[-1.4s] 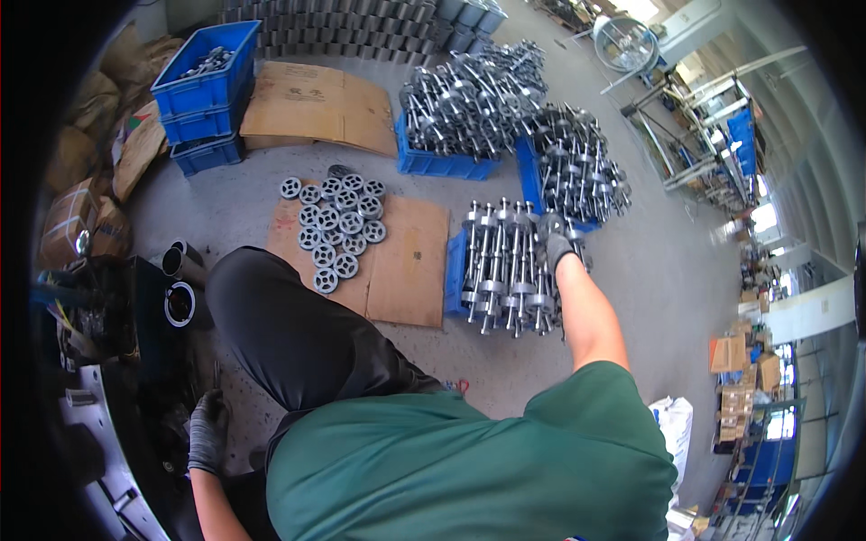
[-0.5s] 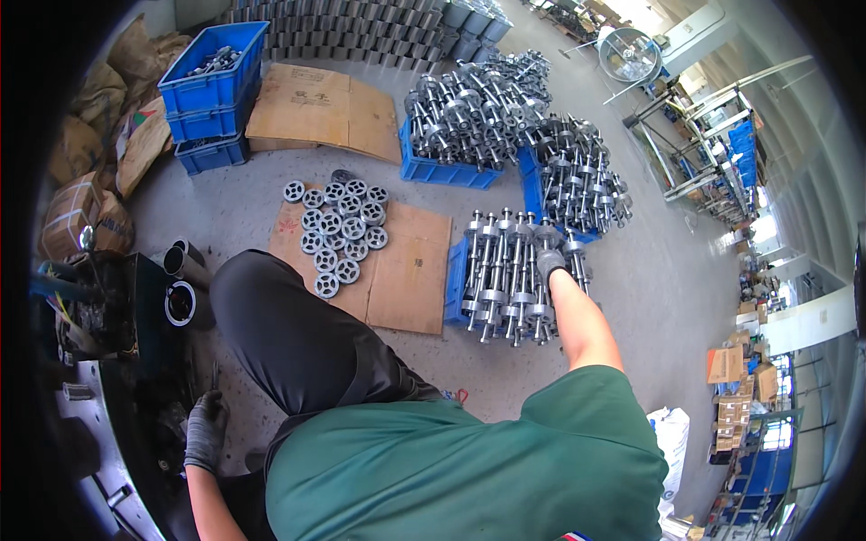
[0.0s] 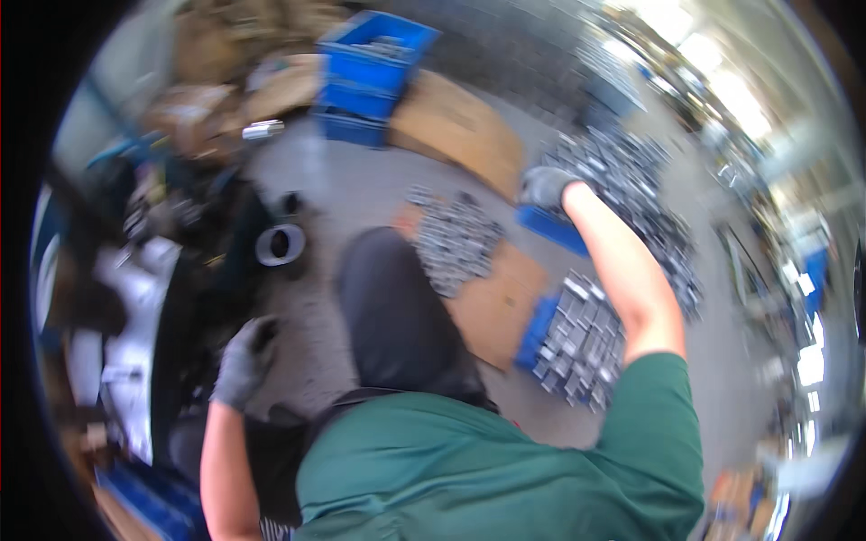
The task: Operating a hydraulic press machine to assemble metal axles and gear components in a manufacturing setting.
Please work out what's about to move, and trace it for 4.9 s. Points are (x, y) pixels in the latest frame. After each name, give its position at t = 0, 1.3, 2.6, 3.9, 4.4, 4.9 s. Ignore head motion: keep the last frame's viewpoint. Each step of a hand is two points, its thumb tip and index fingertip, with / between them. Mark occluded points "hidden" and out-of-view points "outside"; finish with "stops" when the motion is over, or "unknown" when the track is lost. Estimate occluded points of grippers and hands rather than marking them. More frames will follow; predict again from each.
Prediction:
steel axle shaft: hidden hidden (271, 531) (151, 308) (153, 286) (178, 268)
small steel bearing: hidden hidden hidden hidden (141, 223) (167, 203)
left hand: (273, 346)/(276, 322) outside (269, 539)/(268, 538) (161, 323)/(166, 317) (171, 314)/(174, 308) (194, 313)/(189, 302)
right hand: (520, 202)/(527, 194) (289, 198)/(268, 208) (292, 244)/(295, 240) (145, 259)/(130, 247) (144, 230)/(138, 222) (172, 196)/(167, 192)

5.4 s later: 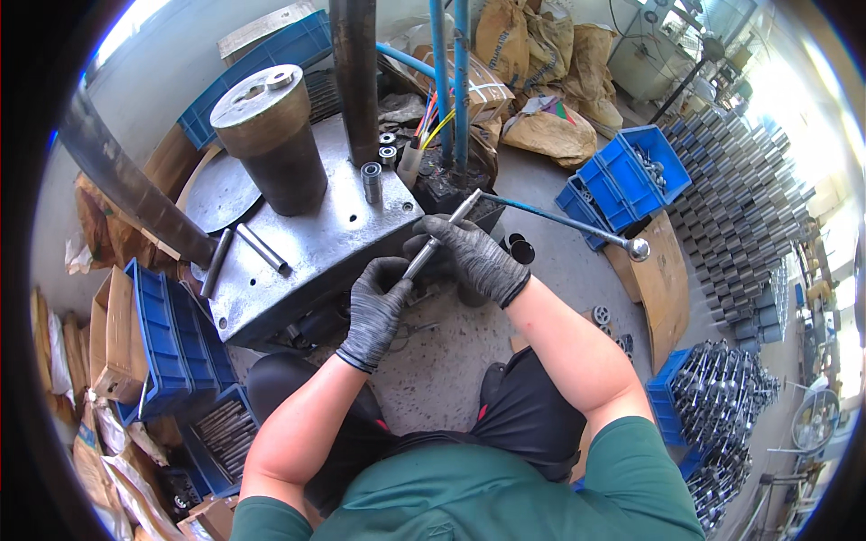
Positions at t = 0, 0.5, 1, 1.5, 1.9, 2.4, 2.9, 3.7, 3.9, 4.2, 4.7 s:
steel axle shaft: (438, 238) (598, 318) (583, 401) (582, 389) (547, 390) (576, 394) (591, 379) (379, 285) (361, 293) (352, 294) (332, 284)
round metal gear with holes: hidden (554, 393) (554, 393) (554, 393) (539, 390) (553, 395) (579, 408) (436, 335) (423, 342) (416, 329) (389, 313)
small steel bearing: (453, 222) hidden hidden hidden hidden hidden hidden (368, 275) (342, 278) (329, 283) (308, 270)
left hand: (409, 282)/(407, 267) (426, 331)/(431, 315) (407, 349)/(414, 335) (396, 352)/(402, 337) (393, 356)/(394, 343) (399, 355)/(397, 342) (427, 354)/(423, 339) (432, 310)/(434, 293) (396, 304)/(408, 310) (384, 298)/(400, 304) (357, 280)/(367, 287)
right hand: (430, 223)/(419, 232) (591, 307)/(590, 308) (600, 393)/(596, 396) (569, 387)/(571, 387) (547, 383)/(570, 391) (559, 386)/(566, 392) (560, 397)/(561, 397) (468, 303)/(464, 293) (480, 316)/(476, 305) (484, 318)/(480, 312) (482, 321)/(481, 314)

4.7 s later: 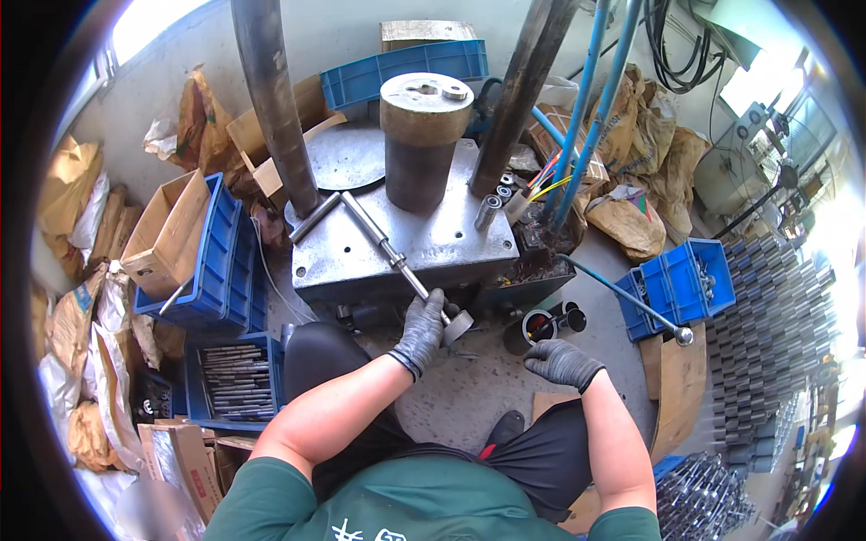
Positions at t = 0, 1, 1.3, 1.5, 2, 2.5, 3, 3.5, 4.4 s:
steel axle shaft: (414, 283) (380, 29) (415, 34) (419, 44) (419, 41) (436, 37) stops
round metal gear with holes: (456, 327) (394, 74) hidden hidden hidden hidden hidden hidden hidden
steel sleeve tube: (363, 218) outside outside outside outside outside outside stops
small steel bearing: (398, 261) (378, 1) (418, 8) (422, 16) (422, 15) (437, 15) stops
blue press lever with ball knob: (622, 293) (622, 293) (622, 293) (622, 293) (603, 278) (602, 289) (595, 306) stops
left hand: (440, 288)/(444, 297) (404, 47)/(402, 46) (429, 52)/(422, 54) (432, 65)/(430, 63) (432, 65)/(427, 63) (442, 49)/(439, 48) stops
right hand: (529, 364)/(529, 359) (533, 360)/(525, 352) (531, 357)/(520, 346) (530, 370)/(520, 358) (620, 321)/(618, 306) (630, 343)/(622, 329) (615, 374)/(616, 370) (616, 370)/(620, 370) (621, 367)/(620, 363)

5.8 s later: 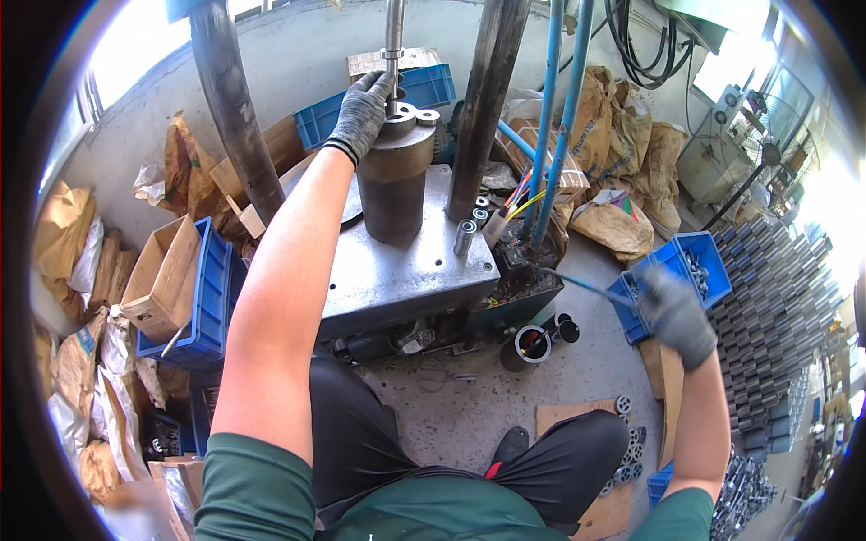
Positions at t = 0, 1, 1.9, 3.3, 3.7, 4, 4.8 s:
small steel bearing: (392, 53) (393, 61) (391, 68) (392, 70) (390, 71) (389, 73) (397, 71)
blue press lever with ball knob: (602, 291) (588, 320) (590, 313) (614, 239) (610, 237) (610, 241) (584, 295)
left hand: (389, 73)/(399, 79) (392, 78)/(399, 79) (390, 88)/(398, 85) (377, 72)/(369, 73) (393, 73)/(393, 82) (370, 72)/(376, 74) (406, 93)/(397, 76)
right hand: (640, 294)/(633, 277) (609, 388)/(606, 382) (619, 362)/(611, 352) (651, 151)/(662, 171) (646, 171)/(656, 182) (647, 177)/(655, 185) (605, 312)/(604, 297)

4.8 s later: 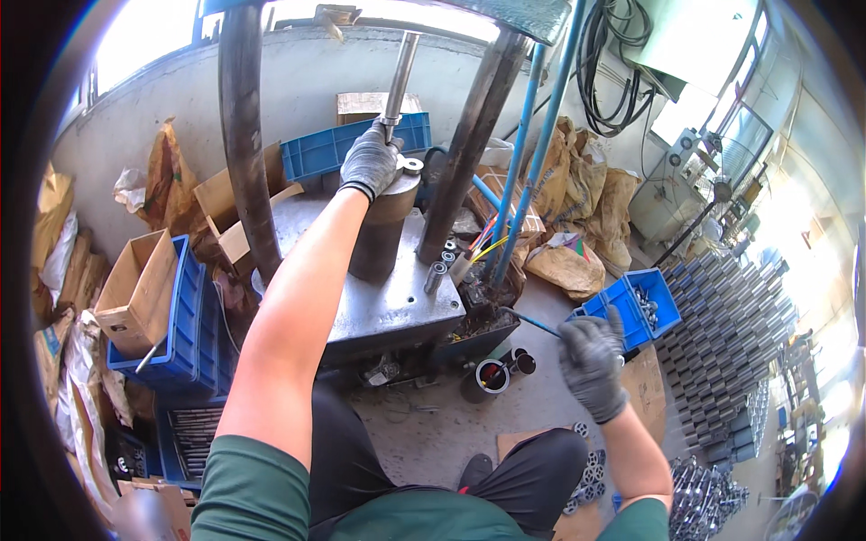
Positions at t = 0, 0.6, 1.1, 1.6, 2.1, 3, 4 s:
steel axle shaft: (387, 138) (390, 138) (387, 138) (380, 137) (352, 140) (385, 122) (388, 120)
round metal gear with holes: hidden hidden hidden hidden (371, 147) (396, 133) (395, 130)
steel sleeve tube: (401, 73) (406, 74) (402, 75) (397, 75) (271, 115) (351, 45) (375, 34)
small steel bearing: (390, 119) (395, 120) (392, 121) (384, 120) (323, 130) (371, 91) (381, 82)
small steel bearing: (448, 257) (448, 255) (438, 225) (418, 192) (398, 162) (402, 171) (392, 170)
blue press lever with ball knob: (544, 329) (565, 336) (565, 336) (565, 336) (565, 336) (554, 330) (553, 278)
left hand: (396, 141)/(389, 124) (399, 138)/(395, 127) (397, 137)/(393, 129) (395, 132)/(392, 127) (345, 123)/(344, 113) (387, 94)/(386, 102) (396, 89)/(393, 98)
right hand: (564, 341)/(564, 328) (443, 280)/(444, 267) (435, 232)/(439, 220) (404, 167)/(404, 159) (392, 171)/(407, 152) (573, 343)/(580, 335) (593, 208)/(596, 204)

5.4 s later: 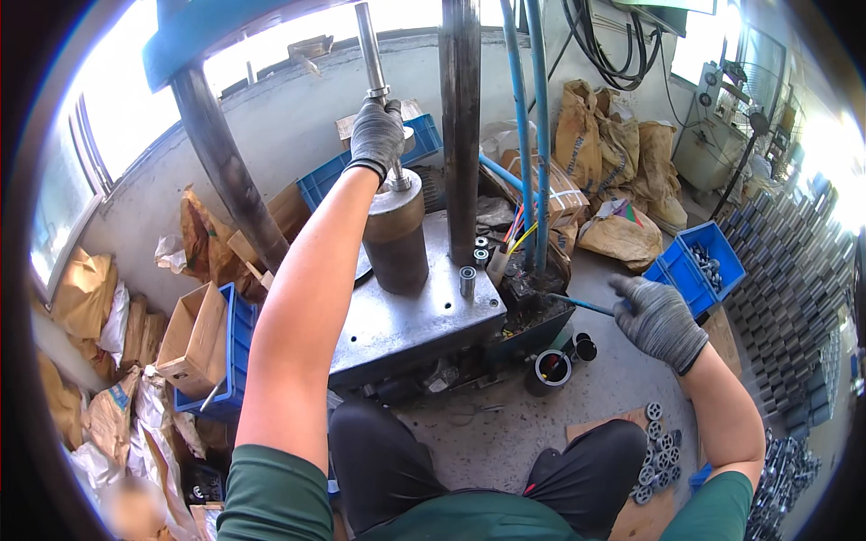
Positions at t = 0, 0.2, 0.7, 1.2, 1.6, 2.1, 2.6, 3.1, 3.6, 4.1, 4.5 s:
steel sleeve tube: (369, 46) (378, 47) (382, 45) (380, 47) (380, 56) (383, 61) (377, 59) (381, 57) (375, 47) stops
blue press lever with ball knob: (595, 307) (590, 316) (592, 340) (597, 337) (595, 333) (601, 287) (604, 301) (598, 314) (591, 330) stops
right hand: (623, 301)/(619, 275) (622, 350)/(609, 334) (620, 403)/(615, 398) (625, 388)/(617, 380) (625, 378)/(618, 369) (646, 222)/(643, 209) (647, 271)/(643, 242) (638, 324)/(627, 302) (625, 376)/(612, 363) (627, 375)/(619, 366) (627, 371)/(620, 361)

